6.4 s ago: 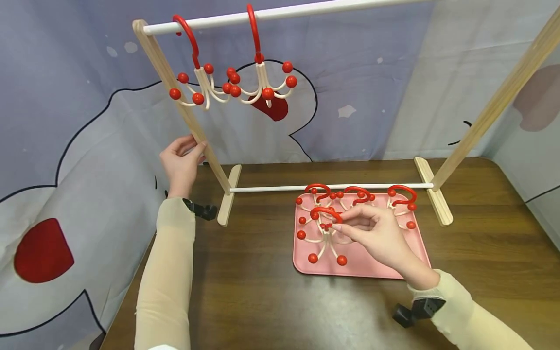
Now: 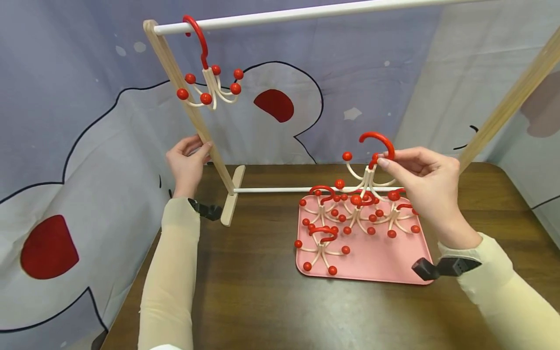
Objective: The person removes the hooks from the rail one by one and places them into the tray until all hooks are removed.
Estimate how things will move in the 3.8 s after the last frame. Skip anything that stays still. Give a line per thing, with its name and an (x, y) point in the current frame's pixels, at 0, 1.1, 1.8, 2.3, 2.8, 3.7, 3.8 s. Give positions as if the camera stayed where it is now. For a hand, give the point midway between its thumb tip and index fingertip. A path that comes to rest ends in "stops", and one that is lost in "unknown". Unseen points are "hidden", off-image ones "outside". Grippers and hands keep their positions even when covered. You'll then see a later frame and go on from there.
red and cream multi-prong hook: (369, 174) (367, 249) (361, 249) stops
right hand: (379, 160) (374, 238) (365, 238) (366, 236) (372, 217) (345, 160) (334, 155)

